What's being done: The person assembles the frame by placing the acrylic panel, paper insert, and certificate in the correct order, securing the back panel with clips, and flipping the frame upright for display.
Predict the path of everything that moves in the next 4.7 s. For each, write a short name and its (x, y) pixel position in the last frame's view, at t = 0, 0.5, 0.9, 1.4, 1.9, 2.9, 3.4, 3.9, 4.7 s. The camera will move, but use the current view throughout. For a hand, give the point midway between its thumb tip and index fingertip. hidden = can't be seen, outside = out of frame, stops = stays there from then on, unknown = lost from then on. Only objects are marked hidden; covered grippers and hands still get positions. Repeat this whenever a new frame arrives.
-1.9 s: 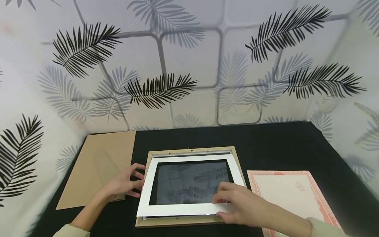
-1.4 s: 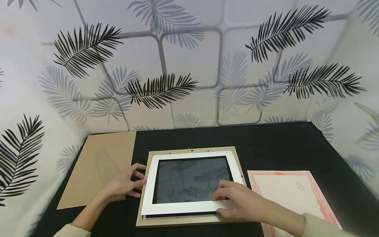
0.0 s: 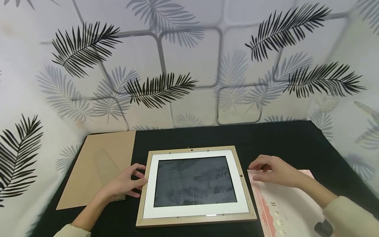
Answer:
red-bordered certificate: (293, 205) (293, 205) (293, 205) (293, 205) (293, 205) (291, 205) (290, 203) (292, 203) (298, 192)
right hand: (247, 169) (280, 167) (292, 170) (294, 171) (294, 172) (295, 172) (295, 170) (297, 169) (306, 150)

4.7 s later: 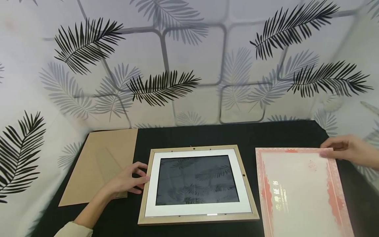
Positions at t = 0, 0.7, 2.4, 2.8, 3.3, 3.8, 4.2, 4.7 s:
red-bordered certificate: (302, 192) (307, 180) (301, 153) (285, 152) (273, 144) (236, 128) (213, 127) (201, 133)
left hand: (154, 169) (154, 169) (154, 169) (154, 169) (153, 166) (167, 150) (173, 140) (158, 135)
right hand: (310, 150) (320, 133) (331, 112) (314, 116) (306, 115) (279, 116) (261, 123) (246, 146)

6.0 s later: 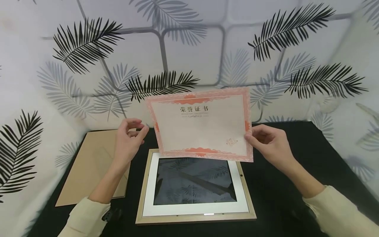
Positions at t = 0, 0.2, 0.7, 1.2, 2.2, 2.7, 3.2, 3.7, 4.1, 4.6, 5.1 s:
red-bordered certificate: (201, 125) (201, 125) (197, 130) (203, 126) (197, 134) (193, 152) (198, 160) (197, 168) (194, 171) (193, 157) (215, 138)
left hand: (150, 124) (153, 119) (164, 107) (176, 105) (185, 112) (187, 121) (193, 129) (196, 135) (195, 137) (190, 126) (163, 126)
right hand: (242, 135) (241, 136) (236, 141) (237, 142) (227, 164) (234, 125) (228, 104) (213, 96) (216, 102) (233, 104) (259, 103)

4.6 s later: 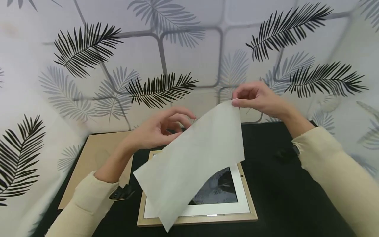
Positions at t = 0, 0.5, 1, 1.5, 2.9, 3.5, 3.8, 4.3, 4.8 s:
red-bordered certificate: (192, 158) (215, 139) (214, 149) (199, 164) (196, 182) stops
left hand: (189, 128) (163, 128) (159, 130) (149, 133) (156, 152) stops
right hand: (232, 105) (258, 103) (260, 114) (241, 127) (230, 149) stops

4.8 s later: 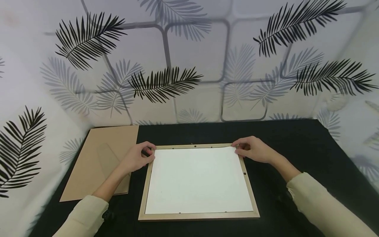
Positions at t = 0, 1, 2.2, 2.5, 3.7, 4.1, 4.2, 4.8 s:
left hand: (159, 150) (160, 153) (109, 165) (95, 175) (82, 182) stops

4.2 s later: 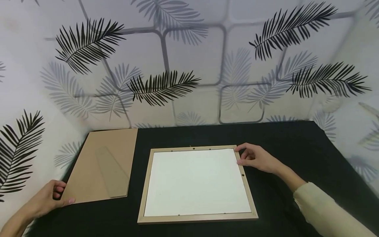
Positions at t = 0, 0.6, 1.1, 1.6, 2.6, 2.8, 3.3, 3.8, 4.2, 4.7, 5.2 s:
brown back panel with stand: (101, 165) (102, 162) (103, 163) (97, 156) (103, 146) (109, 137) (146, 120) (175, 132) (184, 138) (191, 140) (195, 136)
left hand: (80, 185) (80, 185) (82, 181) (78, 180) (75, 168) (82, 162) (115, 149) (140, 149) (150, 154) (157, 155) (162, 154)
right hand: (234, 154) (234, 154) (233, 154) (233, 154) (234, 154) (234, 154) (233, 154) (233, 154) (235, 151) (231, 149) (225, 152)

